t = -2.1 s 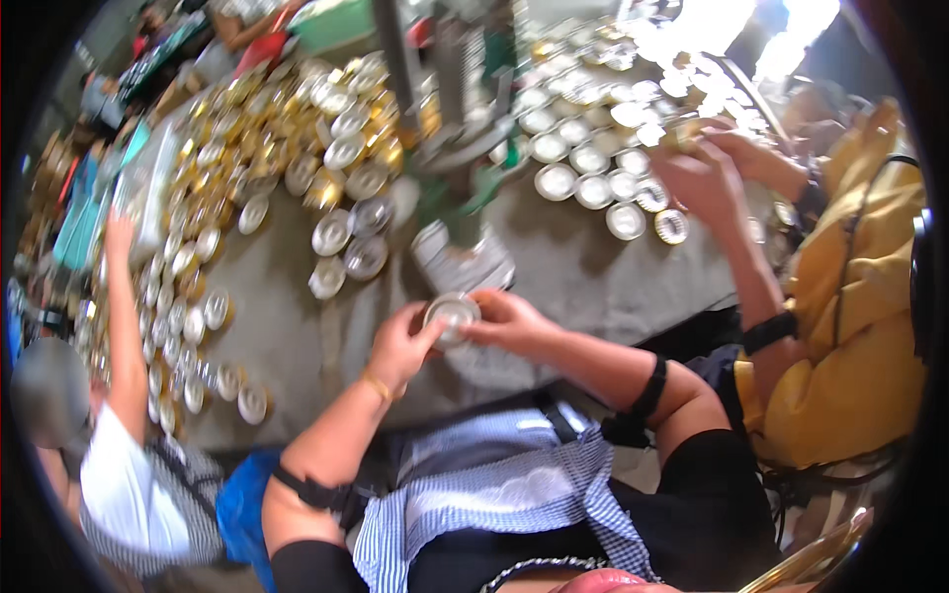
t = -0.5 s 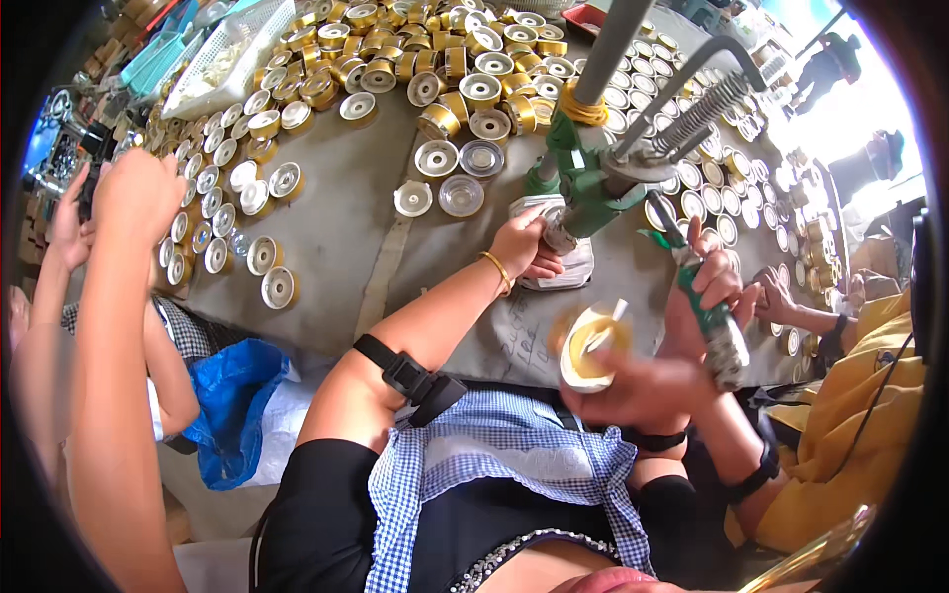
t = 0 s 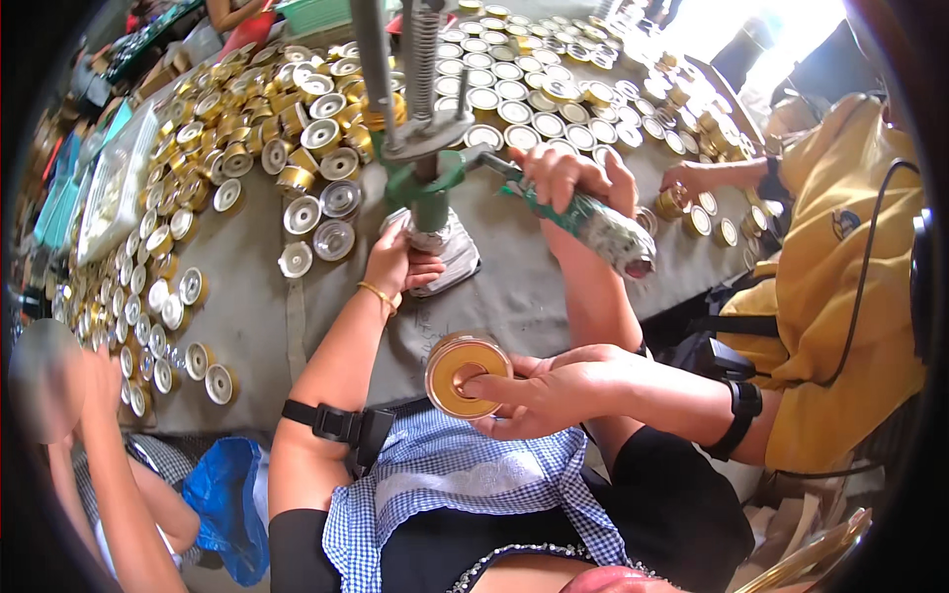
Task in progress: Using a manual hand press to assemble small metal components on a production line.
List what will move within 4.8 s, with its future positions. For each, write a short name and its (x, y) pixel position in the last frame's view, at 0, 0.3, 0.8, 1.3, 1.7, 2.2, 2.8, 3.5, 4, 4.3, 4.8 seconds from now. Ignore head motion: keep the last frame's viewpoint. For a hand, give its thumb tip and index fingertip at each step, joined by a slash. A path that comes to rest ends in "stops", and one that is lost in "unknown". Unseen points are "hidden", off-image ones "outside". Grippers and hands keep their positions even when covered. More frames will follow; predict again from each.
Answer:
green press lever with wrapped handle: (601, 230) (586, 266) hidden hidden hidden hidden hidden hidden hidden hidden hidden
gold cap with white insert: (426, 237) (424, 236) (447, 251) (453, 294) (529, 230) (548, 227) (568, 225) stops
gold cap with white insert: (467, 375) (467, 375) (467, 375) (467, 375) (393, 355) (216, 326) (294, 363) (303, 388) (331, 403) (344, 400) (353, 395)
left hand: (404, 226)/(414, 217) (405, 224)/(412, 219) (419, 240)/(428, 233) (436, 294)/(428, 281) (363, 310)/(412, 305) (267, 305)/(275, 279) (367, 392)/(300, 313) (383, 415)/(311, 331) (408, 439)/(314, 356) (418, 450)/(344, 378) (417, 455)/(382, 409)
right hand: (588, 224)/(541, 250) (613, 195)/(567, 232) (459, 255)/(478, 190) (451, 300)/(452, 281) (464, 351)/(432, 368) (459, 290)/(448, 276) (372, 391)/(346, 293) (393, 415)/(355, 312) (411, 432)/(351, 335) (418, 443)/(351, 341) (416, 443)/(355, 334)

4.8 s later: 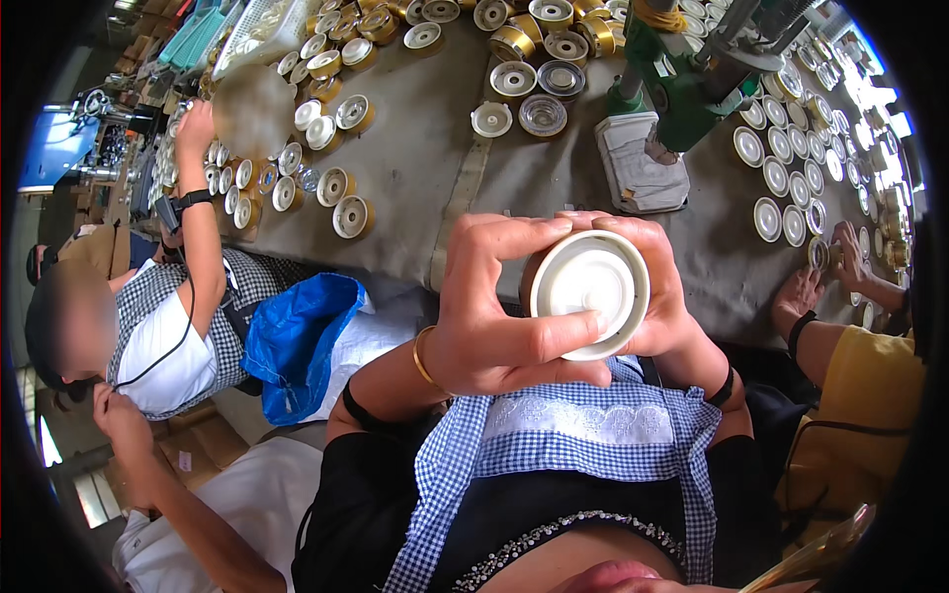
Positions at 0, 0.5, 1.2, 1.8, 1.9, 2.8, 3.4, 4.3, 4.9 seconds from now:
gold cap with white insert: (587, 294) (577, 271) (249, 163) (176, 202) (169, 196) hidden hidden hidden hidden
gold cap with white insert: (320, 132) (320, 132) (320, 132) (320, 132) (320, 132) (321, 131) (335, 115) (599, 250) (612, 182)
left hand: (591, 382)/(600, 321) (588, 339)/(520, 199) (236, 169)/(239, 169) (161, 195)/(178, 190) (162, 193)/(180, 177) (328, 107)/(310, 102) (368, 134)/(320, 106) (590, 261)/(589, 223) (607, 179)/(596, 166)
right hand: (593, 368)/(600, 224) (596, 348)/(579, 208) (596, 238)/(590, 221) (592, 246)/(586, 236) (596, 250)/(592, 240) (620, 259)/(615, 252) (624, 257)/(626, 234) (607, 268)/(619, 208) (712, 178)/(719, 156)

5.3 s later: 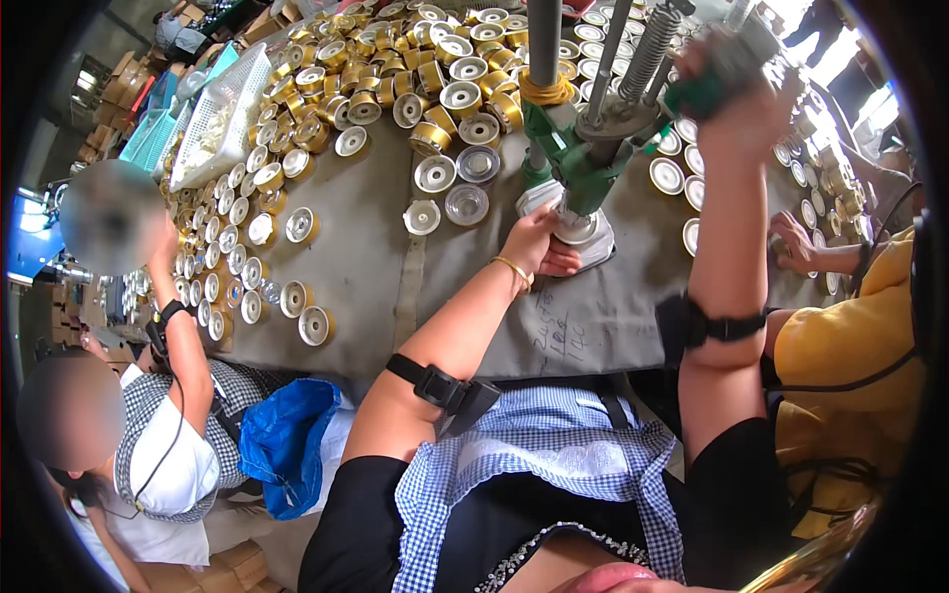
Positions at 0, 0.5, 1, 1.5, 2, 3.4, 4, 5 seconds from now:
green press lever with wrapped handle: (715, 77) (679, 30) outside stops
gold cap with white insert: (577, 227) (589, 242) (700, 243) (700, 249) (700, 249) (700, 249) hidden hidden
gold cap with white insert: (262, 228) (262, 228) (267, 225) (335, 219) (522, 315) (528, 306) (562, 228) (666, 223)
left hand: (560, 212)/(565, 210) (559, 220)/(554, 233) (275, 221)/(247, 221) (356, 232)/(322, 194) (539, 362)/(515, 275) (524, 300)/(517, 277) (561, 217)/(546, 208) (316, 201)/(267, 204)
right hand: (797, 78)/(721, 36) (584, 251)/(605, 206) (647, 244)/(663, 215) (564, 295)/(571, 249) (523, 342)/(544, 268) (536, 295)/(541, 279) (713, 17)/(663, 5) (648, 208)/(672, 177)

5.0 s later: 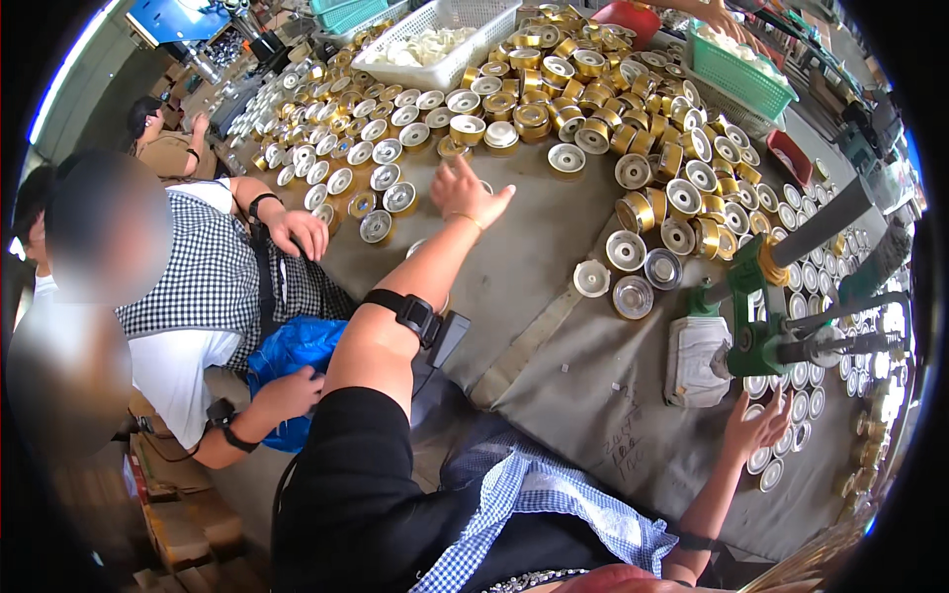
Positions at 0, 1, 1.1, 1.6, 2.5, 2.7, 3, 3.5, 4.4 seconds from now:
green press lever with wrapped handle: (882, 264) (882, 264) (882, 264) hidden hidden hidden hidden (812, 481) (886, 261)
gold cap with white insert: (501, 136) (574, 218) (595, 246) (665, 451) (658, 449) (660, 432) (689, 366) (709, 366) (693, 401)
left hand: (507, 186)/(460, 152) (571, 234)/(559, 193) (590, 273)/(585, 227) (652, 456)/(668, 414) (648, 455)/(668, 415) (653, 428)/(663, 404) (688, 357)/(686, 337) (706, 345)/(705, 337) (684, 386)/(701, 371)
right hand: (751, 393)/(783, 383) (703, 431)/(729, 422) (687, 432)/(715, 419) (659, 463)/(689, 414) (670, 454)/(679, 420) (671, 428)/(680, 406) (820, 383)/(832, 361) (834, 480)/(811, 476) (676, 423)/(721, 393)

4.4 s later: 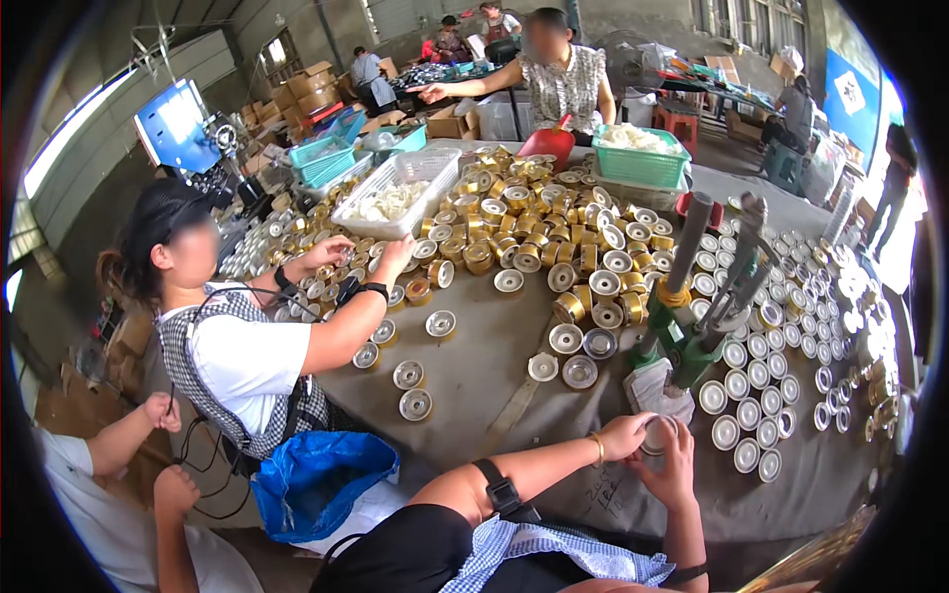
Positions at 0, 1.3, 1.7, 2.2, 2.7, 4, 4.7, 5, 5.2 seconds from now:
gold cap with white insert: (655, 434) (719, 395) hidden hidden hidden hidden hidden hidden hidden
left hand: (644, 427)/(658, 412) (592, 459)/(599, 454) (596, 460)/(603, 455) (600, 461)/(608, 454) (513, 457)/(504, 427) (447, 413)/(408, 389) (445, 419)/(413, 396) (427, 404)/(413, 386) (417, 404)/(424, 388)
right hand: (647, 459)/(677, 418) (701, 427)/(707, 397) (752, 382)/(769, 357) (742, 428)/(770, 415) (653, 430)/(692, 398) (527, 414)/(526, 373) (392, 232)/(405, 227) (397, 241)/(400, 224) (403, 247)/(398, 215)

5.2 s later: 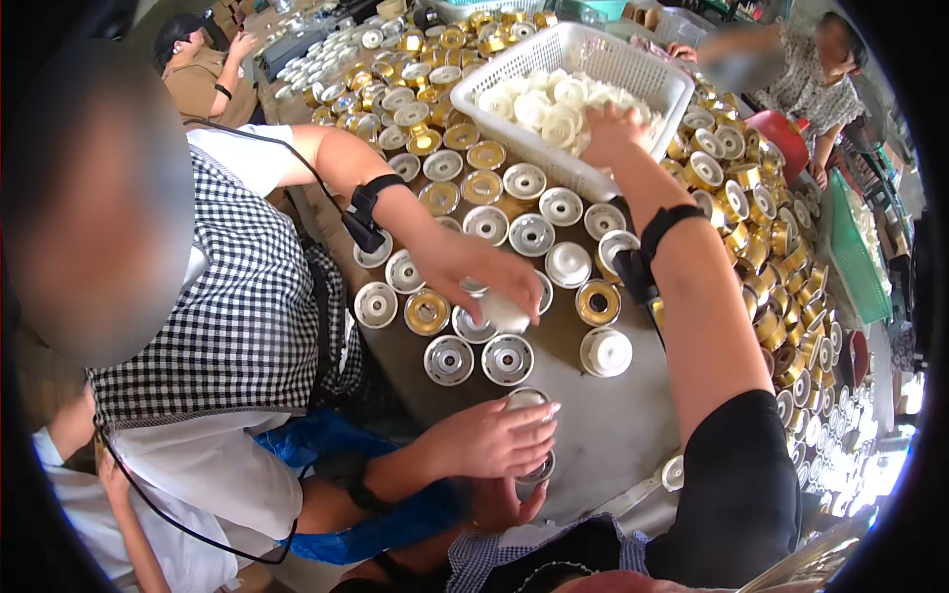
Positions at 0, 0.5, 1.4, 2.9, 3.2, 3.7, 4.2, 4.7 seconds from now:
gold cap with silver interior: (534, 464) (529, 460) (528, 461) (615, 553) (606, 563) (517, 454) (536, 475) (556, 495)
handful of white plastic inserts: hidden hidden hidden (655, 533) (675, 531) (670, 514) (669, 519) (657, 525)
left hand: (519, 458)/(539, 440) (543, 482)/(531, 437) (537, 480)/(522, 452) (614, 575)/(635, 531) (608, 579)/(625, 541) (534, 462)/(512, 435) (478, 354)/(467, 329) (567, 511)/(570, 482)
right hand: (579, 161)/(589, 106) (585, 165)/(587, 131) (593, 172)/(586, 129) (635, 546)/(648, 528) (659, 534)/(682, 518) (649, 548)/(669, 533) (656, 537)/(672, 518) (672, 522)/(655, 499)

